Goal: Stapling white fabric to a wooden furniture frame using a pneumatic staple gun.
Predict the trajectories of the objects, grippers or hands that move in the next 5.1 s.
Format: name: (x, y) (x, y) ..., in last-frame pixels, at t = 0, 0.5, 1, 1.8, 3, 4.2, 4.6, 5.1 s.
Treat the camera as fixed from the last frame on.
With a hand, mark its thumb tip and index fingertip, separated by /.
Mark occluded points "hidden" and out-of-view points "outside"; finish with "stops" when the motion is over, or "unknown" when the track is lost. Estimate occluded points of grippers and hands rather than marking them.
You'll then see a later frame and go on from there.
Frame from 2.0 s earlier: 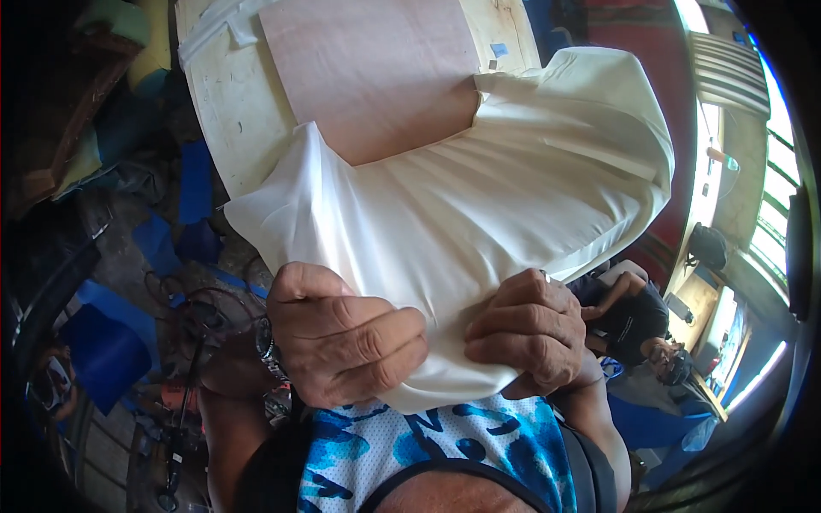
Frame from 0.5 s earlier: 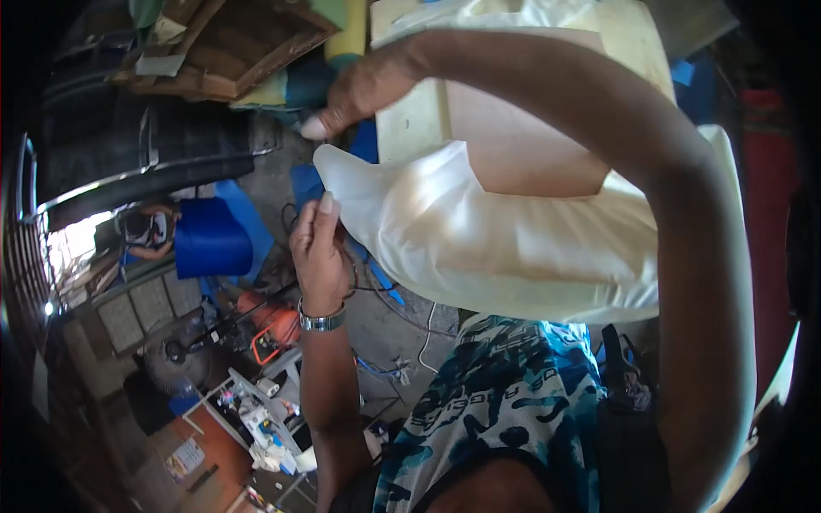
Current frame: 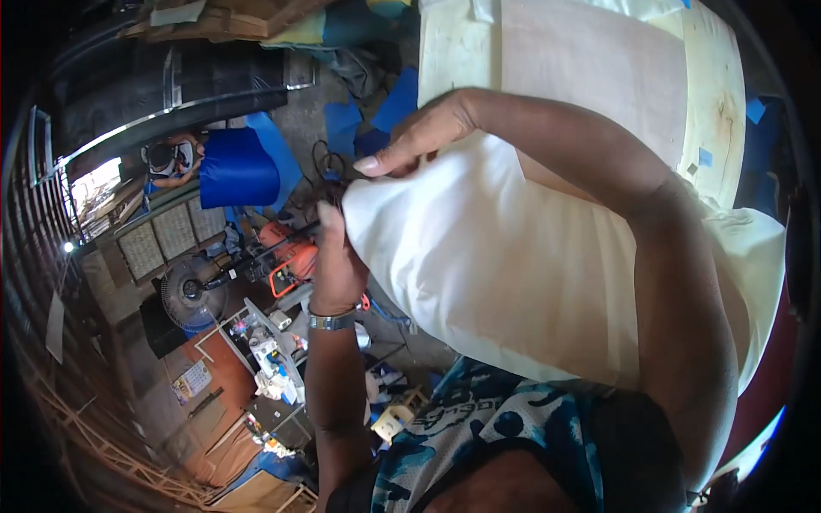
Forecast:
white upholstery fabric: (539, 276) (535, 276) (536, 286) (520, 299) (532, 290) (547, 266) (533, 265) (528, 292)
left hand: (325, 200)/(368, 181) (319, 172)/(342, 188) (312, 273)/(330, 269) (371, 297)/(383, 317) (421, 343)/(433, 339) (420, 325)/(445, 321) (418, 319)/(431, 317) (425, 334)/(443, 328)
right hand: (362, 174)/(406, 197) (386, 215)/(379, 198) (352, 208)/(345, 202) (291, 229)/(296, 223) (309, 245)/(313, 231) (381, 128)/(389, 127) (621, 251)/(637, 218) (498, 412)/(538, 360)

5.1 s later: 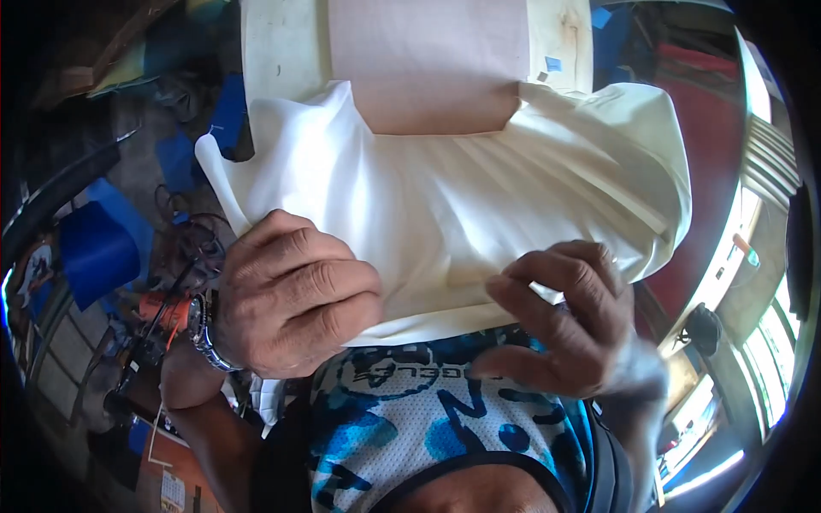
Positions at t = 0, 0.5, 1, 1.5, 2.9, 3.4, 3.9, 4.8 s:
white upholstery fabric: (449, 218) (464, 216) (456, 208) (446, 213) (535, 256) (495, 210) (515, 140) (422, 136)
left hand: (354, 320)/(372, 302) (397, 308)/(428, 287) (415, 337)/(425, 321) (403, 341)/(408, 323) (503, 274)/(514, 229) (461, 246)/(490, 203) (375, 154)/(420, 84) (266, 87)/(293, 34)
right hand: (482, 361)/(498, 284) (470, 343)/(456, 315) (470, 353)/(455, 317) (477, 348)/(460, 336) (442, 274)/(443, 276) (446, 235)/(437, 199) (388, 130)/(366, 137) (512, 136)/(522, 104)

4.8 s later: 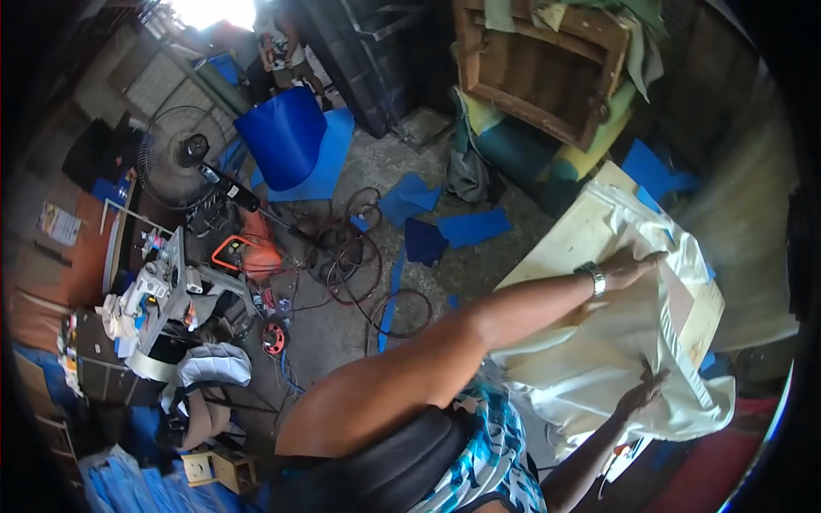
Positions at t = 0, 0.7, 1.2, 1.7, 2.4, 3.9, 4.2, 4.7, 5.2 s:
white upholstery fabric: (635, 346) (646, 359) (644, 358) (653, 376) (640, 368) (674, 369) (666, 374) (678, 365) (667, 363)
left hand: (664, 262)/(650, 252) (651, 279)/(640, 280) (652, 262)/(650, 249) (670, 374)/(666, 347) (631, 282)/(625, 282) (632, 243)/(620, 255) (613, 249)/(597, 260) (627, 260)/(623, 275) (617, 266)/(607, 281)
right hand: (656, 381)/(664, 371) (674, 386)/(661, 374) (670, 380)/(649, 380) (645, 384)/(626, 391) (717, 383)/(722, 368) (676, 385)/(686, 368) (675, 391)/(682, 375) (673, 390)/(686, 367) (650, 366)/(660, 335)

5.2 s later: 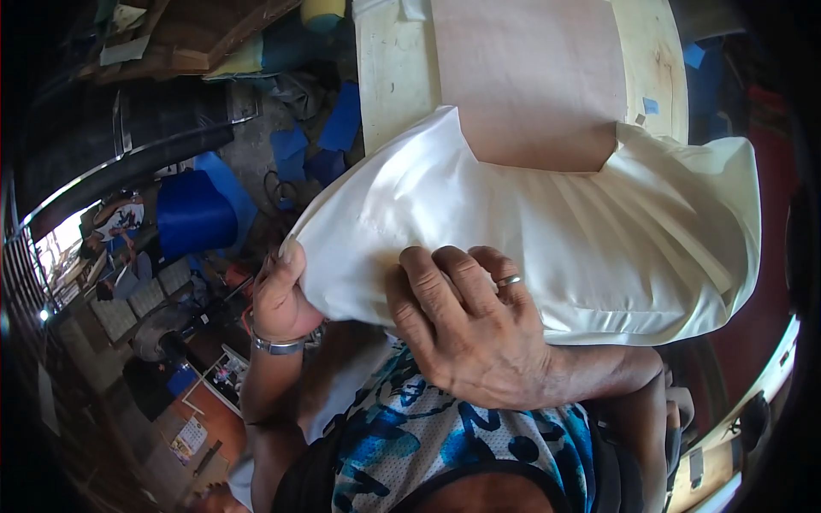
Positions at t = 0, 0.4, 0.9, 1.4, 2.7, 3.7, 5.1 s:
white upholstery fabric: (520, 231) (502, 233) (491, 218) (505, 227) (497, 237) (574, 253) (548, 229)
wooden chair frame with plywood seat: (531, 80) (531, 80) (531, 80) (531, 80) (531, 80) (556, 89) (518, 66)
left hand: (279, 244)/(326, 216) (379, 349)/(365, 273) (363, 293)/(364, 284) (374, 287)/(411, 275) (405, 304)/(407, 297) (381, 279)/(384, 270) (442, 275)/(448, 291)
right hand: (416, 325)/(402, 270) (398, 360)/(391, 330) (387, 387)/(427, 281) (426, 342)/(421, 291) (438, 326)/(426, 309) (520, 297)/(522, 289) (606, 441)/(629, 430)

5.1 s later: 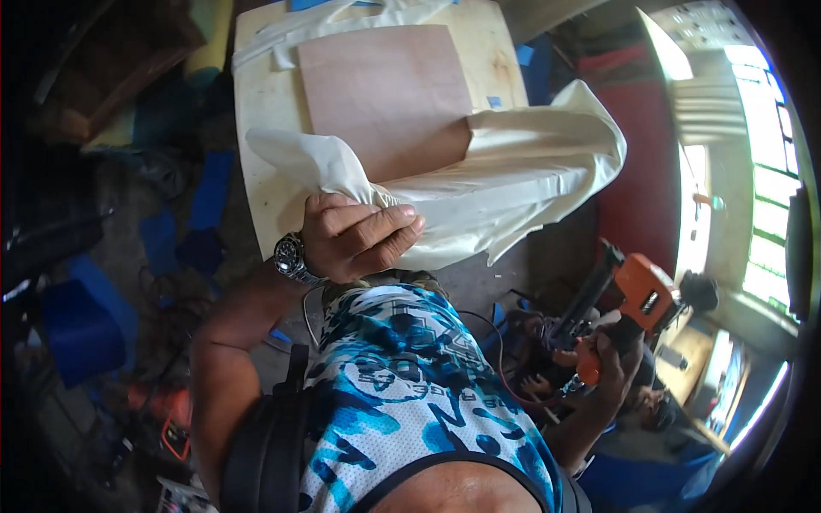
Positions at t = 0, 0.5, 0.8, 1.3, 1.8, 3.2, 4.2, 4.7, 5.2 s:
white upholstery fabric: (462, 186) (462, 178) (465, 178) (465, 184) (455, 194) (457, 181) (430, 179) (458, 191) (521, 195)
wooden chair frame with plywood seat: (387, 100) (387, 100) (387, 100) (387, 100) (387, 100) (387, 100) (387, 100) (387, 100) (415, 84)
orange pneumatic staple gun: (629, 308) (517, 300) (529, 304) (522, 312) (539, 284) (627, 279) (564, 279) (597, 301) (558, 232)
left hand: (400, 232)/(418, 233) (409, 228)/(424, 228) (408, 228)/(418, 229) (394, 234)/(400, 238) (370, 274)/(367, 266) (477, 203)/(483, 195) (499, 212)/(504, 197) (502, 243)/(496, 238) (531, 167)/(515, 158)
right hand: (600, 335)/(609, 317) (502, 371)/(509, 339) (517, 379)/(526, 324) (506, 374)/(532, 316) (532, 305)/(536, 292) (625, 320)/(600, 289) (574, 316)/(552, 295) (607, 330)/(584, 312) (558, 255)/(557, 245)

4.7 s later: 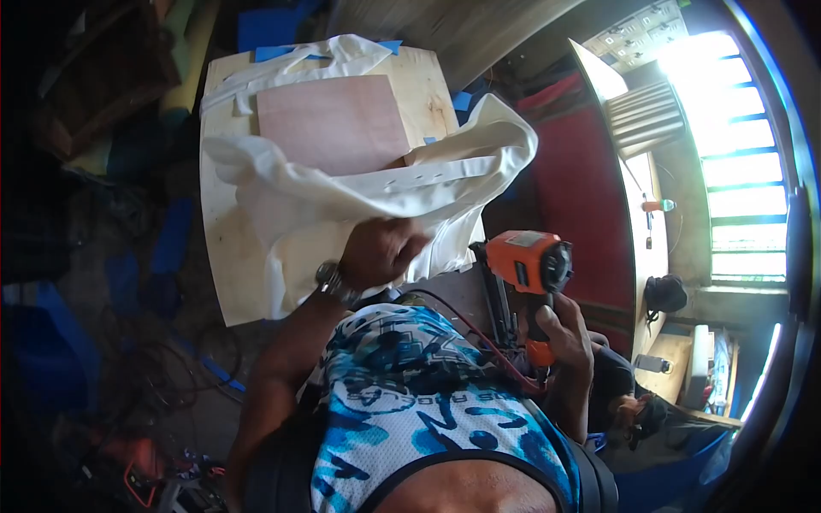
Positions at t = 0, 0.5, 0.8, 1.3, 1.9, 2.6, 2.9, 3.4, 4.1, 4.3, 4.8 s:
white upholstery fabric: (385, 199) (445, 201) (387, 211) (384, 211) (408, 243) (372, 242) (374, 262) (373, 245) (428, 203) (414, 211) (417, 189)
wooden chair frame with plywood seat: (333, 123) (352, 124) (335, 127) (339, 137) (357, 141) (357, 145) (363, 142) (364, 135) (370, 148) (363, 149) (362, 150)
orange pneumatic staple gun: (526, 276) (500, 251) (477, 225) (450, 201) stops
left hand: (429, 242)/(423, 240) (444, 167)/(430, 161) (337, 177)/(318, 194) (351, 173)/(333, 189) (335, 171)/(316, 186) (489, 276)/(470, 284) (490, 266)/(477, 263) (483, 278)/(475, 232) (501, 267)/(506, 220) (490, 271)/(483, 232) (505, 236)/(504, 205)
right hand: (545, 306)/(522, 300) (503, 274)/(502, 266) (473, 248)/(473, 229) (434, 198)/(421, 199) (501, 293)/(489, 293) (521, 308)/(505, 308) (495, 230)/(498, 178) (490, 223)/(485, 207) (500, 254)/(489, 233) (490, 240)/(473, 215) (509, 229)/(490, 206)

